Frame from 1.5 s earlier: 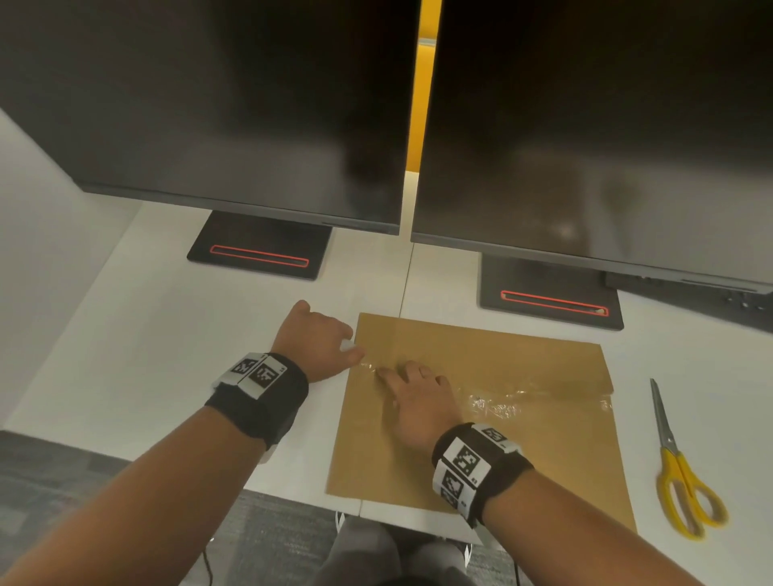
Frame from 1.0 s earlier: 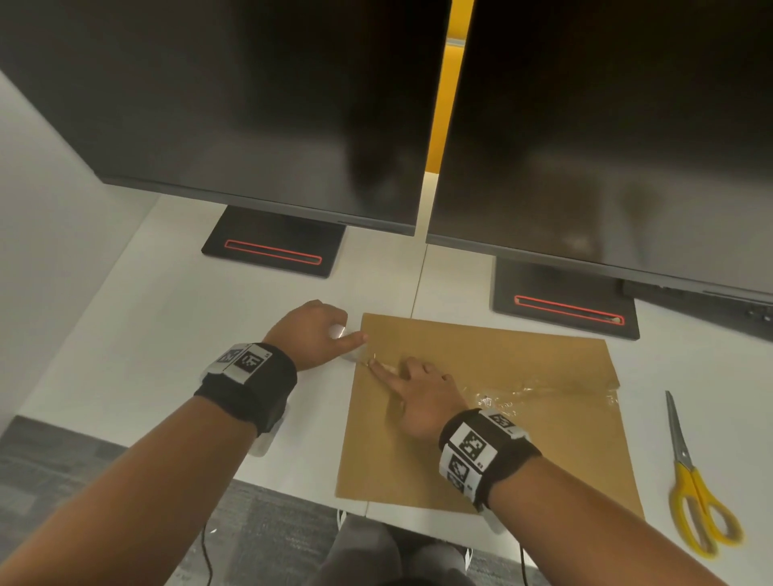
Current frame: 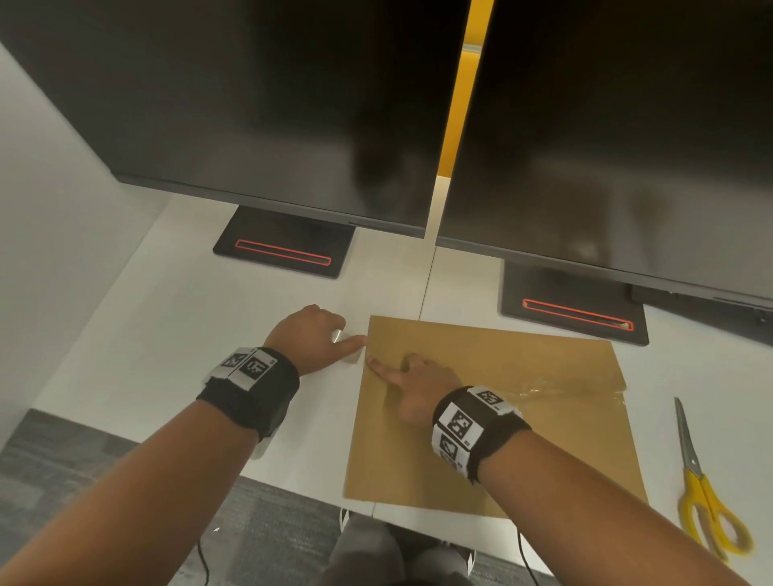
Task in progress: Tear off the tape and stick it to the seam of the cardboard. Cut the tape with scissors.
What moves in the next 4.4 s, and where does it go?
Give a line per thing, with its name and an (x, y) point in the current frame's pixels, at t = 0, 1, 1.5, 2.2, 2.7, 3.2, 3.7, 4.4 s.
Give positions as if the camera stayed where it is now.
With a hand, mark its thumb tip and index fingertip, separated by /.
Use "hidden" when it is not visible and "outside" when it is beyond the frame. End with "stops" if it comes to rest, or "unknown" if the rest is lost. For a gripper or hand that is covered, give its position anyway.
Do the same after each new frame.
roll of clear tape: (339, 337) (325, 330) (319, 333) (324, 341) stops
yellow-handled scissors: (697, 481) (697, 481) (697, 481) (697, 481) (697, 481) (685, 443) (663, 420) (470, 379)
left hand: (363, 335)/(329, 346) (331, 360)/(323, 367) (362, 379)/(353, 351) (450, 409)/(438, 361) (529, 440)/(545, 392) (572, 441)/(572, 392) (587, 411)/(575, 357) (435, 356)/(438, 353)
right hand: (400, 400)/(367, 357) (382, 381)/(382, 339) (379, 384)/(378, 339) (483, 426)/(462, 389) (595, 418)/(580, 385) (692, 462)/(690, 435) (657, 427)/(646, 390) (478, 395)/(454, 359)

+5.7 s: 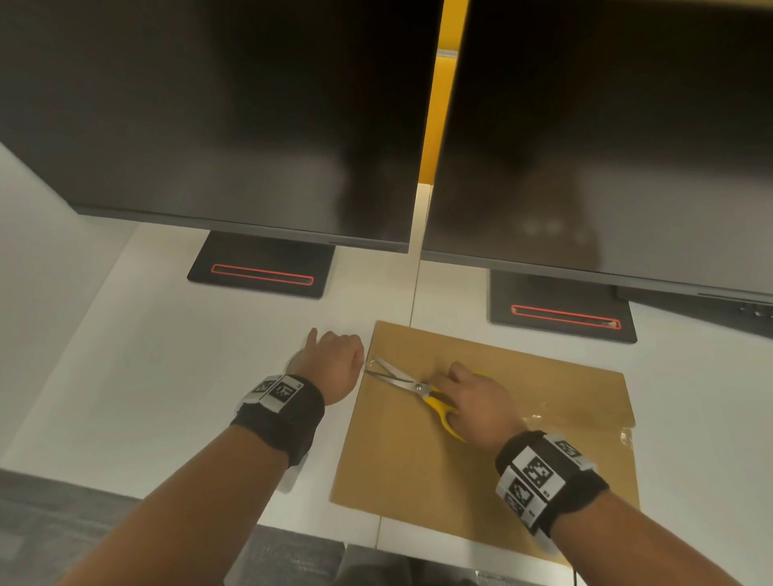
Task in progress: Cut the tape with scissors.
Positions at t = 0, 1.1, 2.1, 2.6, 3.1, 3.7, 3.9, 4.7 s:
roll of clear tape: hidden (330, 396) (325, 399) (324, 392) (347, 385) (359, 403) (349, 430) (518, 416)
yellow-handled scissors: (431, 395) (424, 390) (415, 393) (414, 393) (434, 388) (462, 382) (468, 379) (585, 388)
left hand: (351, 352)/(356, 360) (349, 356)/(357, 367) (346, 363)/(355, 373) (342, 346)/(349, 355) (358, 333)/(362, 341) (366, 346)/(366, 354) (375, 370)/(374, 370) (517, 361)/(515, 367)
right hand: (451, 404)/(428, 376) (435, 407)/(421, 401) (440, 400)/(414, 377) (437, 400)/(413, 378) (434, 411)/(433, 379) (476, 401)/(459, 365) (484, 397)/(464, 361) (596, 419)/(596, 385)

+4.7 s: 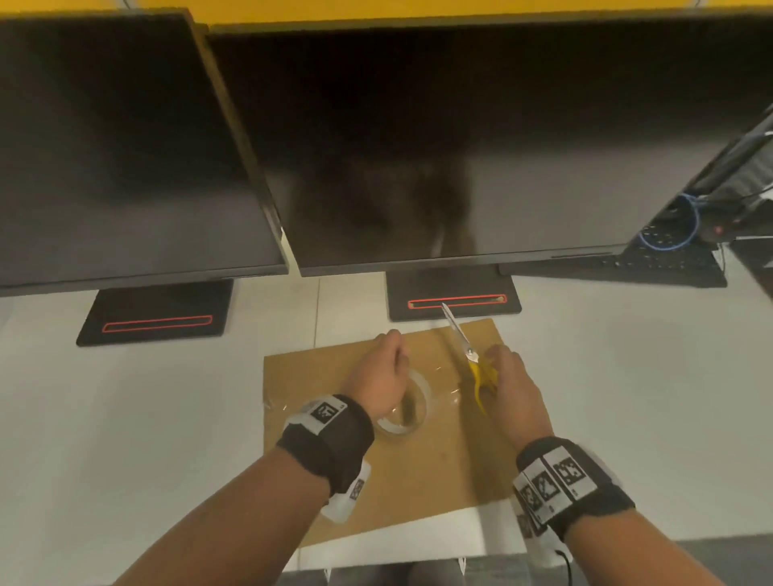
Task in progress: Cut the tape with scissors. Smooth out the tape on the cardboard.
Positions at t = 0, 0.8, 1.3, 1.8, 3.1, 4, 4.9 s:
roll of clear tape: (403, 402) (568, 398) (577, 395) (548, 374) (551, 383) stops
yellow-handled scissors: (476, 362) (600, 385) (604, 389) stops
left hand: (403, 352)/(404, 357) (545, 351)/(532, 355) (558, 354)/(536, 345) (535, 377)/(520, 362) (358, 459)/(330, 393) (341, 465)/(298, 390) (334, 463)/(300, 387)
right hand: (489, 388)/(484, 358) (613, 397)/(607, 391) (620, 408)/(611, 396) (550, 396)/(550, 386) (393, 438)/(375, 396) stops

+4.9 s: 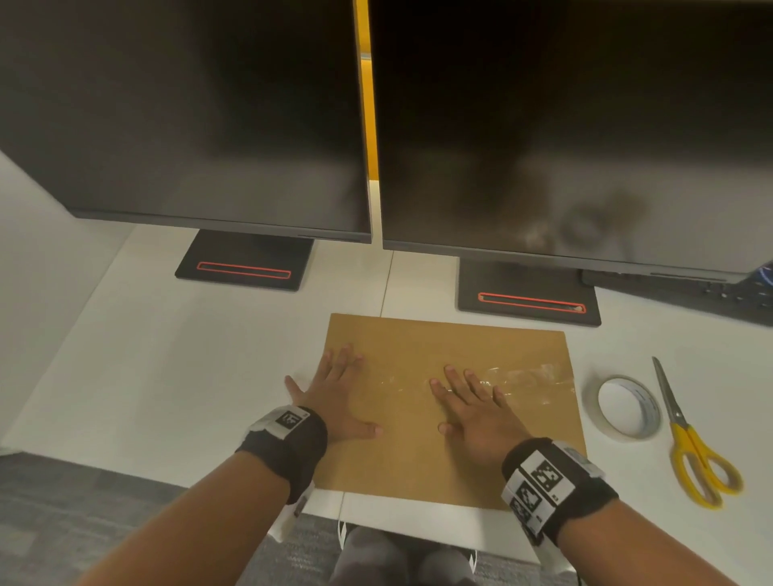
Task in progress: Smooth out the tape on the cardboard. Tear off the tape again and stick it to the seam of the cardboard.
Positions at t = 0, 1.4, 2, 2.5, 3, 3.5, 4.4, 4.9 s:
roll of clear tape: (627, 407) (634, 402) (611, 376) (528, 364) (500, 359) (476, 353) (546, 363) (581, 372)
left hand: (383, 432)/(361, 354) (486, 404)/(479, 367) (585, 379)/(573, 381) (525, 380)/(503, 370) (504, 377)/(489, 359) (483, 356)/(476, 342) (555, 362)/(542, 358) (560, 365)/(546, 386)
right hand: (443, 422)/(432, 378) (586, 418)/(605, 399) (593, 402)/(584, 403) (553, 352)/(548, 348) (517, 350)/(515, 352) (609, 346)/(593, 346) (561, 367)/(561, 378) (589, 354)/(590, 366)

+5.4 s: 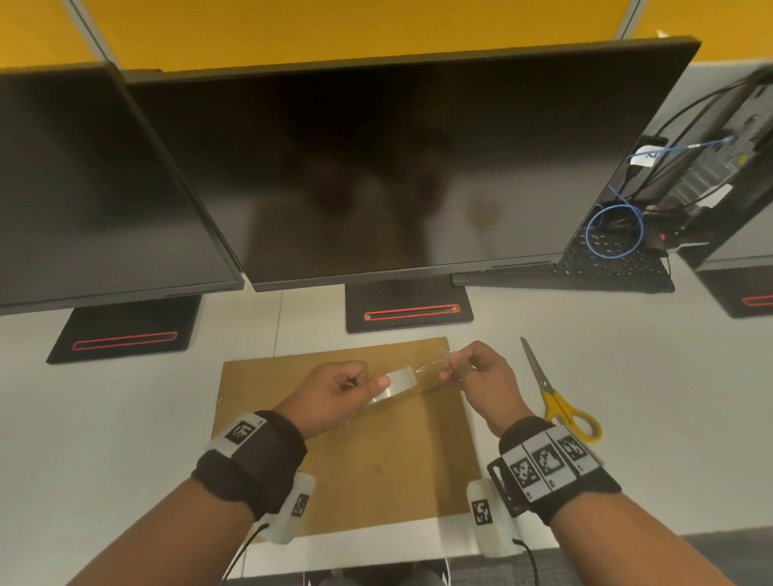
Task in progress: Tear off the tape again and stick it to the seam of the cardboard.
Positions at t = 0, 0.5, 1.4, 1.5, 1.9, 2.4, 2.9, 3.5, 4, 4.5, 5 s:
roll of clear tape: (389, 385) (358, 389) (368, 387) (366, 388) (353, 373) (355, 386) (382, 378) (350, 396) hidden hidden hidden
left hand: (387, 379)/(353, 399) (359, 365)/(336, 398) (375, 376)/(346, 395) (372, 372)/(345, 391) (342, 344)/(335, 342) (340, 362)/(337, 352) (380, 388)/(366, 399) (374, 373)/(329, 398) (369, 384)/(344, 388) (376, 390)/(358, 392) (376, 390)/(367, 392)
right hand: (455, 356)/(450, 366) (452, 363)/(456, 368) (438, 369)/(452, 363) (436, 372)/(444, 364) (431, 369)/(427, 357) (437, 347)/(429, 359) (454, 350)/(451, 353) (471, 359)/(468, 364) (448, 373)/(450, 378) (453, 377)/(453, 382) (455, 375)/(462, 376)

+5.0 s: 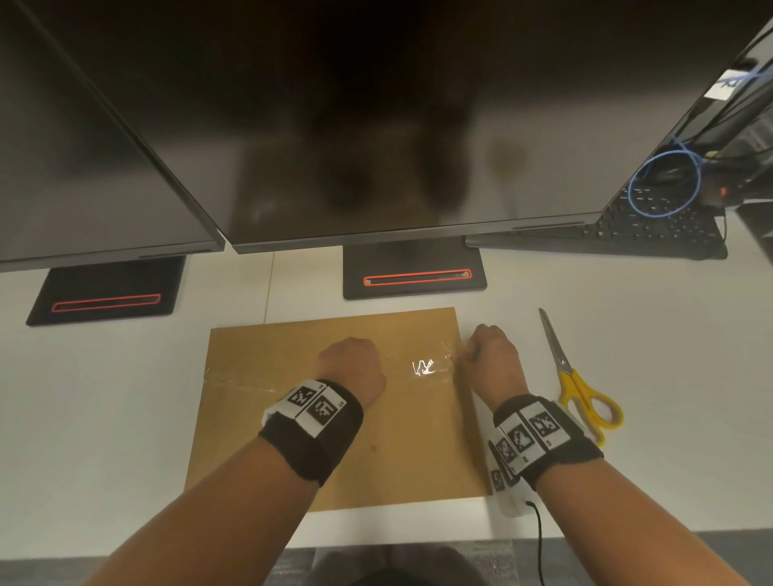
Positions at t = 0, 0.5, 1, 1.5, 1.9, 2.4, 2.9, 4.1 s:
roll of clear tape: hidden hidden hidden (341, 389) (309, 407) hidden hidden (259, 421)
left hand: (373, 366)/(363, 367) (372, 366)/(365, 370) (377, 364)/(367, 365) (361, 362)/(326, 393) (331, 379)/(304, 395) (328, 380)/(328, 383) (344, 382)/(329, 379) (300, 384)/(257, 406)
right hand: (461, 349)/(469, 352) (469, 349)/(464, 354) (415, 377)/(403, 373) (400, 381)/(392, 379) (401, 383)/(398, 388) (401, 390)/(367, 373) (375, 423)/(347, 387) (368, 416)/(329, 385)

